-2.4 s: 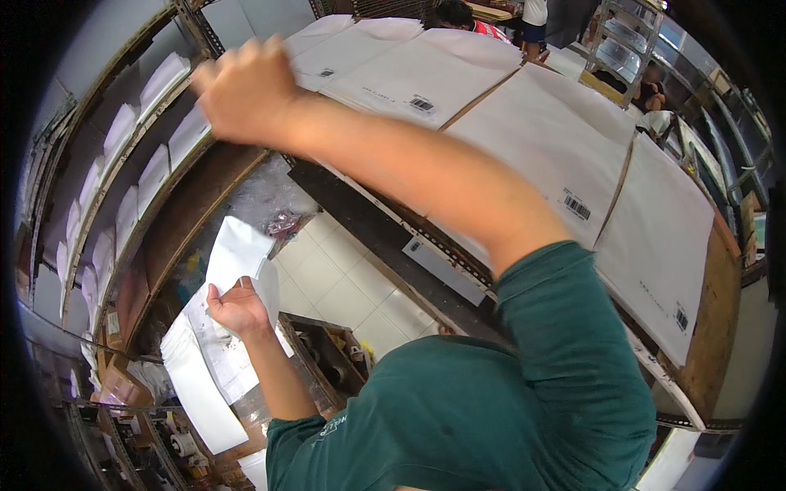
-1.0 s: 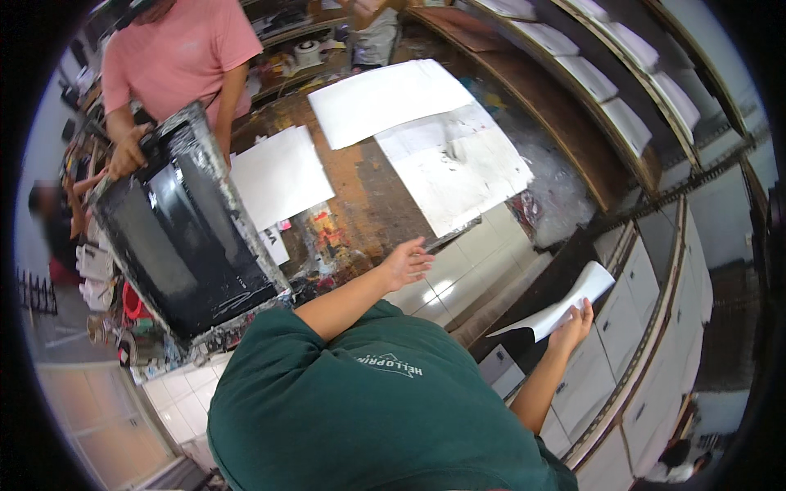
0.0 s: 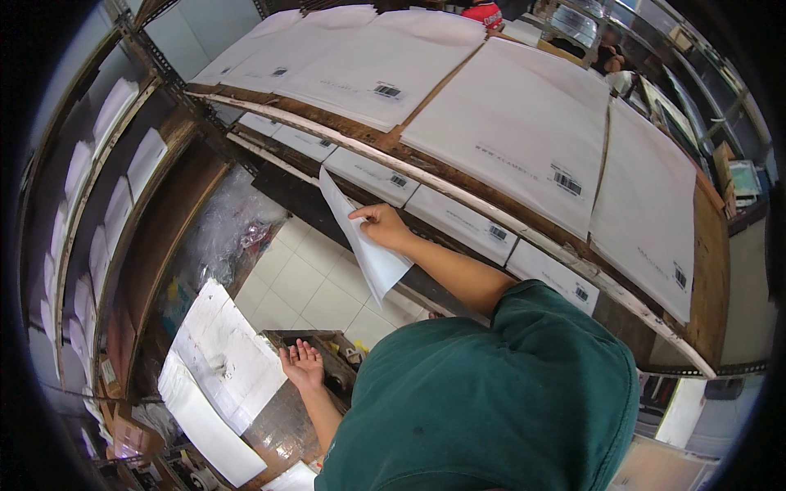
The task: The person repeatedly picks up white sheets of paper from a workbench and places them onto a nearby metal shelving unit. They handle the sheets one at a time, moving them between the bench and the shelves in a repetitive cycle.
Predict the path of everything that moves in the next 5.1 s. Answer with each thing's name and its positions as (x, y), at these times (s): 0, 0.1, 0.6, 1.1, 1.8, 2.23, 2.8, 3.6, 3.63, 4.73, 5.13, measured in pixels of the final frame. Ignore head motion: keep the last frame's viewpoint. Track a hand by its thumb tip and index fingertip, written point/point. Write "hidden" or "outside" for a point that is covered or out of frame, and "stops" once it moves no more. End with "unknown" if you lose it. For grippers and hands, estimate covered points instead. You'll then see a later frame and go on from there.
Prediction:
white printed sheet: (364, 242) (368, 234) (362, 256) (315, 251) (303, 273) (309, 257) (348, 245) (334, 254) (332, 256) (329, 262) (327, 281)
white printed sheet: hidden hidden hidden hidden hidden hidden hidden hidden hidden outside (296, 482)
left hand: (280, 349)/(293, 348) (281, 343)/(294, 343) (288, 361)/(300, 360) (306, 407)/(315, 401) (320, 412)/(328, 406) (323, 413)/(329, 410) (309, 410)/(314, 410) (316, 412)/(321, 407) (316, 412)/(321, 407) (327, 475)/(315, 450) (282, 446)/(281, 436)
right hand: (365, 227)/(352, 217) (368, 225)/(354, 216) (359, 222)/(346, 213) (300, 229)/(284, 223) (303, 228)/(288, 223) (319, 238)/(303, 233) (347, 233)/(331, 225) (319, 227)/(303, 222) (318, 228)/(302, 223) (334, 212)/(320, 201) (363, 203)/(347, 183)

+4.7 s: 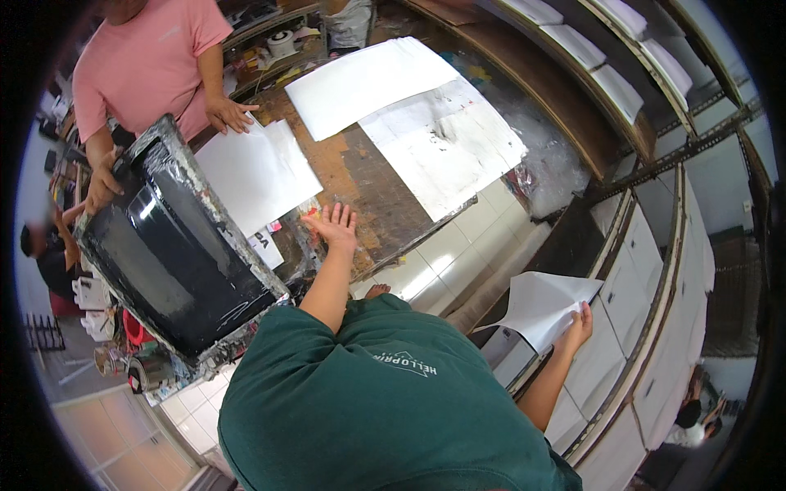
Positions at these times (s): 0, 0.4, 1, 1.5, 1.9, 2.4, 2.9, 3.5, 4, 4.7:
white printed sheet: (544, 307) (558, 332) outside outside outside outside stops
white printed sheet: (249, 178) (288, 166) (461, 170) (507, 174) (521, 168) (531, 187) (595, 228) (535, 273) (536, 289) (535, 337)
white printed sheet: hidden hidden hidden hidden hidden hidden hidden hidden (251, 184) (306, 166)
left hand: (302, 216)/(327, 206) (336, 166)/(346, 168) (466, 139)/(451, 138) (500, 166)/(489, 166) (501, 167)/(494, 169) (512, 172)/(517, 177) (559, 207)/(570, 207) (517, 285)/(514, 301) (338, 208)/(365, 208) (349, 149)/(357, 159)
right hand: (574, 314)/(584, 303) (584, 353)/(600, 341) outside outside outside outside (692, 333)/(705, 309) (567, 294)/(574, 278) (571, 298)/(584, 285) (550, 368)/(555, 360)

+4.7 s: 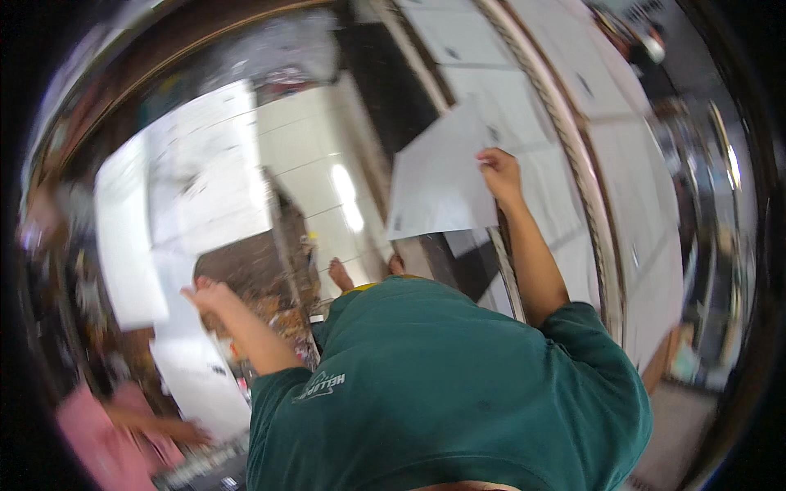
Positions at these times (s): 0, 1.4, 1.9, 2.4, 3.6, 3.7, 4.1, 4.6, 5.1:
white printed sheet: (442, 178) (566, 296) (560, 281) stops
white printed sheet: (190, 338) (359, 238) (437, 256) (418, 334) (464, 280) (463, 286) (444, 264) (440, 194) (533, 207)
white printed sheet: hidden hidden hidden hidden hidden hidden (192, 396) (195, 326) (259, 212)
left hand: (182, 287)/(192, 280) (359, 287)/(363, 265) (416, 294)/(417, 272) (421, 297)/(426, 281) (325, 287)/(340, 281) (292, 298)/(310, 286) (237, 367)/(240, 325) (186, 284)/(194, 273) (246, 233)/(245, 225)
right hand: (488, 169)/(483, 160) (607, 273)/(610, 270) (496, 276)/(496, 243) (451, 270)/(445, 249) (484, 243)/(481, 224) (482, 233)/(479, 216) (453, 223)/(440, 207) (515, 198)/(503, 177) (593, 218)/(594, 208)

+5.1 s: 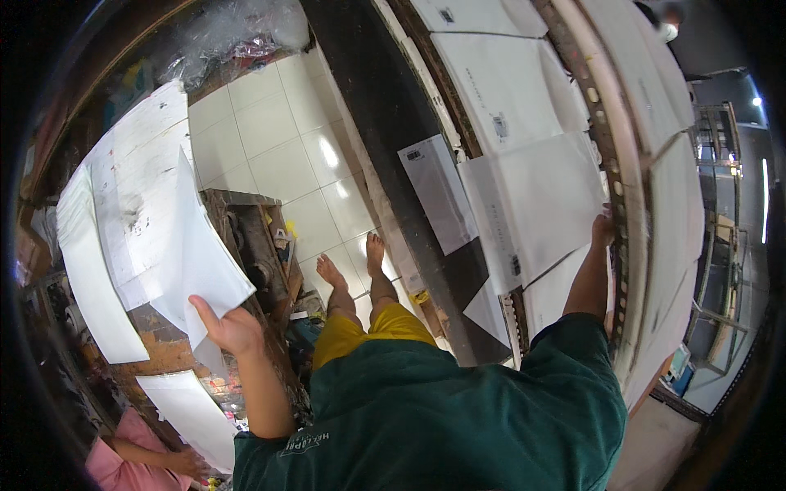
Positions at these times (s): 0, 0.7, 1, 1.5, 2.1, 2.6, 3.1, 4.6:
white printed sheet: (203, 258) (249, 218) (272, 218) (319, 214) (360, 97) (326, 88) (298, 117) (504, 85)
white printed sheet: hidden hidden hidden hidden hidden hidden (187, 435) (164, 174)
left hand: (189, 299)/(190, 277) (233, 266)/(239, 239) (272, 250)/(278, 229) (339, 240)/(357, 228) (239, 335)/(256, 321) (213, 383)/(211, 345) (216, 403)/(205, 360) (131, 202)/(140, 190)
right hand: (603, 218)/(605, 207) (604, 210)/(608, 204) (544, 175)/(550, 165) (371, 157)/(354, 139) outside (365, 17)/(349, 6) (341, 37)/(327, 32) (583, 123)/(593, 119)

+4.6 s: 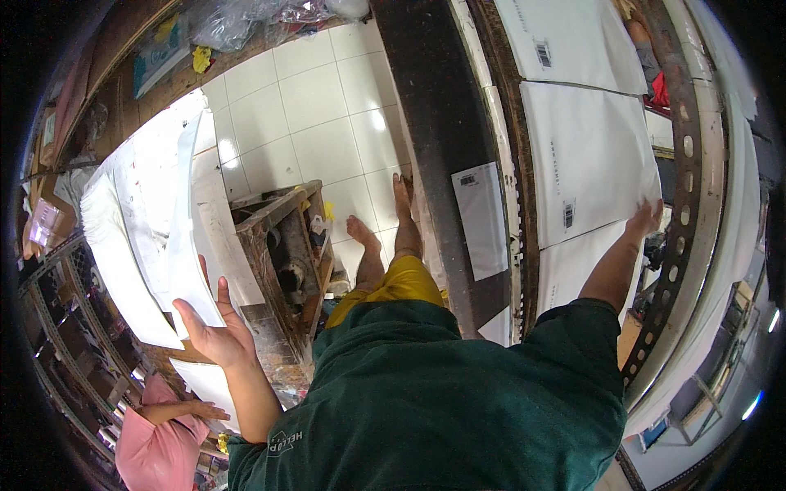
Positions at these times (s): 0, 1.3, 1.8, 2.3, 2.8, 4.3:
white printed sheet: (196, 227) (264, 299) (300, 263) (313, 88) (351, 105) (242, 171)
left hand: (172, 304)/(175, 270) (307, 249)/(328, 223) (280, 289)/(305, 281) (259, 333)/(270, 315) (244, 308)/(256, 298) (229, 382)/(216, 351)
right hand: (647, 200)/(658, 198) (430, 217)/(415, 164) (364, 72)/(346, 45) outside (445, 37)/(430, 5) (363, 36)/(331, 10)

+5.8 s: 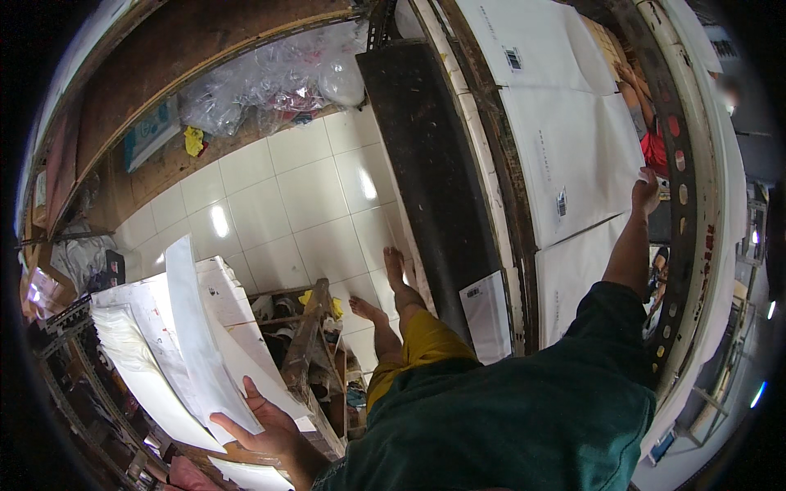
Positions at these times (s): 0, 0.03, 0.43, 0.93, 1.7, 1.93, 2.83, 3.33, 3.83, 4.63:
white printed sheet: (209, 338) (208, 338) (219, 344) (244, 364) (332, 317) (344, 277) (360, 327) (366, 323) (334, 308) (501, 49)
white printed sheet: hidden hidden hidden hidden hidden hidden outside outside outside (124, 266)
left hand: (210, 420)/(208, 380) (210, 419)/(209, 379) (219, 432)/(217, 391) (264, 437)/(250, 402) (303, 409)/(313, 382) (287, 423)/(294, 407) (283, 424)/(290, 413) (291, 479)/(272, 451) (237, 464)/(242, 453) (135, 366)/(139, 336)
right hand: (642, 182)/(644, 167) (642, 181)/(645, 166) (574, 154)/(584, 137) (567, 147)/(583, 129) (346, 299)/(329, 274) (354, 272)/(326, 235) (410, 327)/(389, 298) (396, 315)/(375, 289) (393, 272)/(369, 249) (597, 76)/(601, 63)

